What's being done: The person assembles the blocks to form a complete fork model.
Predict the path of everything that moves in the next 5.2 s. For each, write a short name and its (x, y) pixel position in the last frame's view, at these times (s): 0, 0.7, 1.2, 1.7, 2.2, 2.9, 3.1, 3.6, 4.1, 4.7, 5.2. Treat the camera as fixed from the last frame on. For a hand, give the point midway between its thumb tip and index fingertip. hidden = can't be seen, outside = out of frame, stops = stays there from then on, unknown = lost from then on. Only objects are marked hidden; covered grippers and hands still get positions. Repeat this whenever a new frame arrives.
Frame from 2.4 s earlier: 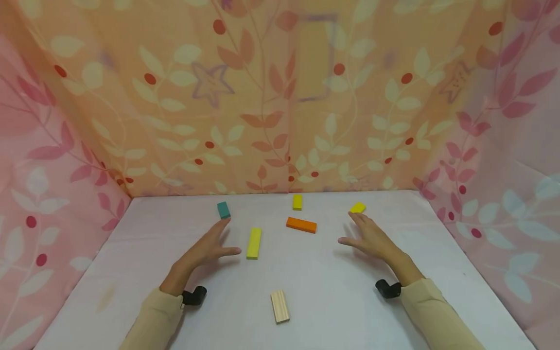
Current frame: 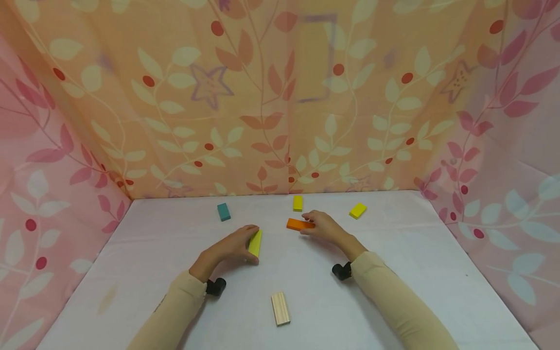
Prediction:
long pale yellow block: (255, 244) (254, 244) (254, 244) (255, 244) (256, 244) (259, 244) (261, 243) (269, 244) (280, 247) (292, 250) (298, 250)

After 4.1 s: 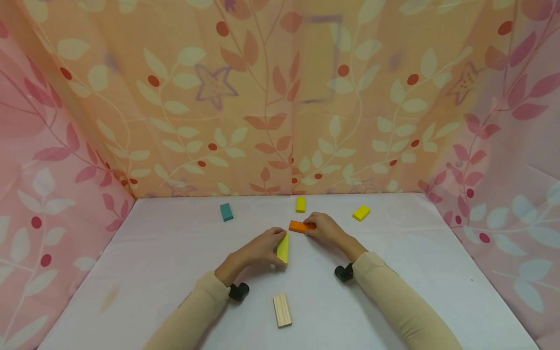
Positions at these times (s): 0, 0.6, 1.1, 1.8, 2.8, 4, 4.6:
long pale yellow block: (283, 248) (294, 252) (300, 252) stops
left hand: (286, 250) (298, 254) (303, 254) (304, 256) (304, 256) (300, 257) (299, 257)

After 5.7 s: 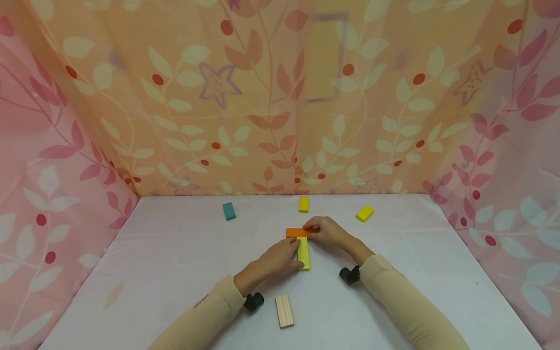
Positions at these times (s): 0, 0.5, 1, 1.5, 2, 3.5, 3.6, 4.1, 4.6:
right hand: (304, 234) (305, 233) (306, 235) (306, 235) (306, 235) (301, 281) (298, 286) (287, 307) (281, 316)

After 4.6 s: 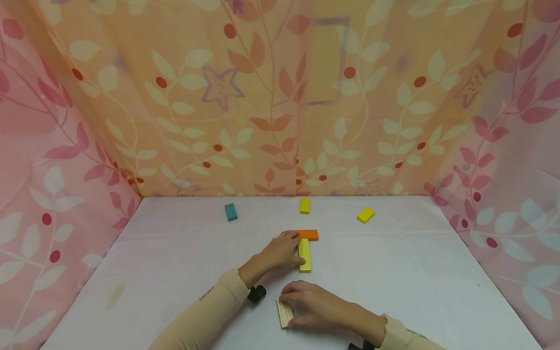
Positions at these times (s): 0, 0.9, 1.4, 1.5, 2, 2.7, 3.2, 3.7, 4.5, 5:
natural wood block: (285, 312) (286, 312) (286, 312) (288, 309) (296, 299) (306, 287) stops

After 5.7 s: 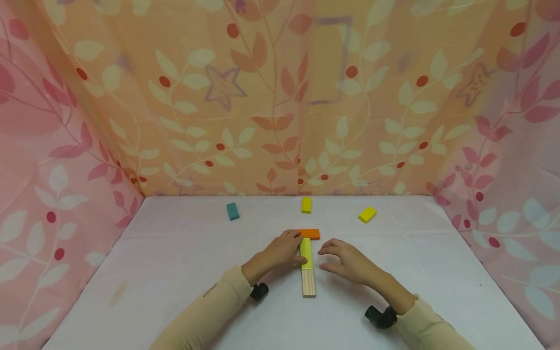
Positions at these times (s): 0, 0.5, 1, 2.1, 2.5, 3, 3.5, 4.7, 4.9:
right hand: (318, 264) (329, 240) (344, 219) (368, 211) (367, 213) (365, 214) (366, 214) (360, 213) (356, 213)

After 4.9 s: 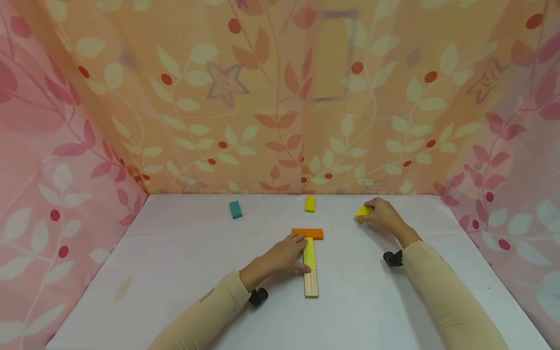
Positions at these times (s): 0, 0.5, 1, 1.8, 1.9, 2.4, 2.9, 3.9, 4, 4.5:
short bright yellow block: (363, 212) (355, 209) (343, 210) (325, 216) (323, 217) stops
right hand: (361, 213) (352, 211) (340, 212) (321, 218) stops

